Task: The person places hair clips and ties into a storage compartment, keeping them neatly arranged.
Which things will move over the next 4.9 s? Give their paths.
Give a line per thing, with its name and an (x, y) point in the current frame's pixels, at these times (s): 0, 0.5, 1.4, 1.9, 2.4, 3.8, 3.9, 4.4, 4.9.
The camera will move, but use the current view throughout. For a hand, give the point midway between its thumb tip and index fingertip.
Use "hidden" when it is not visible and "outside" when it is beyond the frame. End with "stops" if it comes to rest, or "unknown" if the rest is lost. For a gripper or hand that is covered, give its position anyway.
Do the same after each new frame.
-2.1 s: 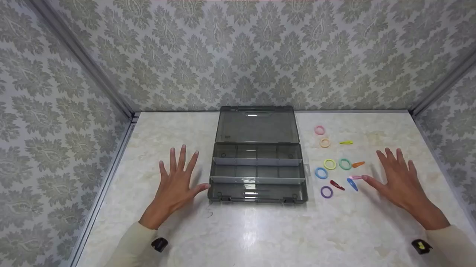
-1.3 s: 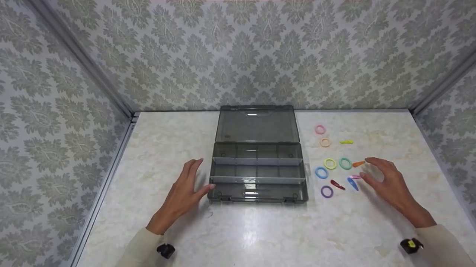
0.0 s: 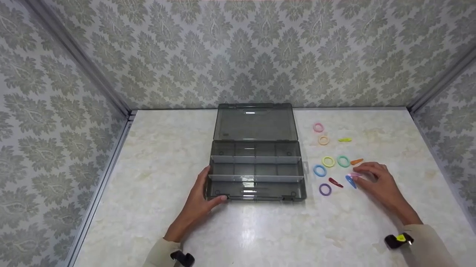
pink hair clip: (356, 174) (355, 174) (353, 172) (350, 166) (335, 155) (269, 138) (265, 139) (251, 145) (239, 150)
right hand: (347, 171) (348, 172) (348, 169) (343, 163) (326, 153) (265, 138) (261, 139) (247, 144) (235, 150)

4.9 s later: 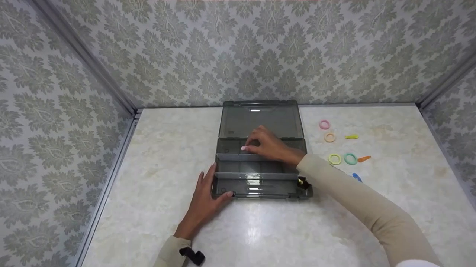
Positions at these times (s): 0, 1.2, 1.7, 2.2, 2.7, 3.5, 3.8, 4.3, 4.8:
pink hair clip: (245, 148) (229, 151) stops
right hand: (240, 147) (225, 149) (223, 150) (222, 148) (229, 146) (258, 146) (274, 146) (303, 144) (315, 157)

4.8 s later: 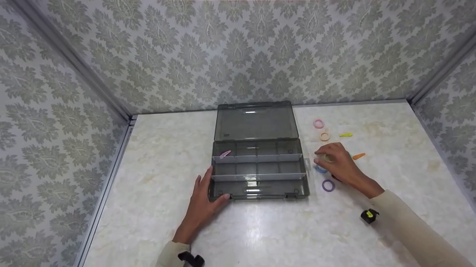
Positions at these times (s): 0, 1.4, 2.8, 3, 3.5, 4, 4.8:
blue hair tie: (321, 168) (321, 154) (265, 148) (258, 150) (235, 157) (224, 165) (221, 171)
right hand: (310, 157) (317, 155) (262, 148) (254, 150) (232, 157) (220, 164) (216, 170)

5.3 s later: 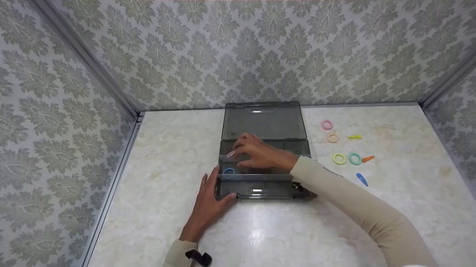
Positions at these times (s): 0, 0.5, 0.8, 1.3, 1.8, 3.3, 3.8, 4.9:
yellow hair tie: (339, 159) (339, 159) (339, 159) hidden hidden (339, 158) (330, 153) (286, 153)
right hand: (231, 161) (254, 153) (268, 149) (292, 144) (313, 144) (334, 158) (326, 153) (282, 154)

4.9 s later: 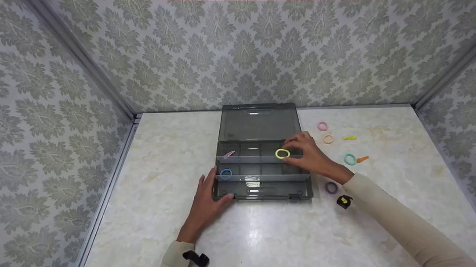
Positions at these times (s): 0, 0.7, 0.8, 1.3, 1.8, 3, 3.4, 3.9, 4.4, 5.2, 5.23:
yellow hair tie: (282, 154) (261, 159) (259, 160) (249, 162) (241, 167) (237, 172) stops
right hand: (278, 154) (259, 160) (256, 160) (246, 162) (238, 166) (235, 170) (244, 155) (261, 141) (286, 126) (314, 135) (315, 135)

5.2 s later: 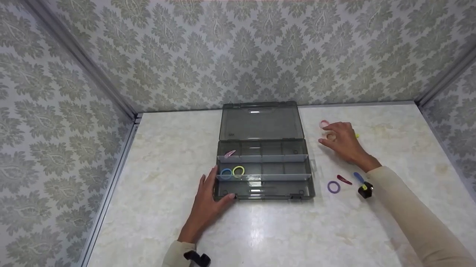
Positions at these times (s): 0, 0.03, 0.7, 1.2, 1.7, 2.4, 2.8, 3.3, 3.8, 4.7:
peach hair tie: (331, 136) (331, 136) (330, 137) (329, 138) (325, 138) (315, 138) (302, 143) (284, 151) (268, 160) (254, 169)
right hand: (316, 134) (317, 134) (326, 138) (325, 137) (320, 137) (310, 139) (298, 143) (280, 152) (264, 160) (250, 169)

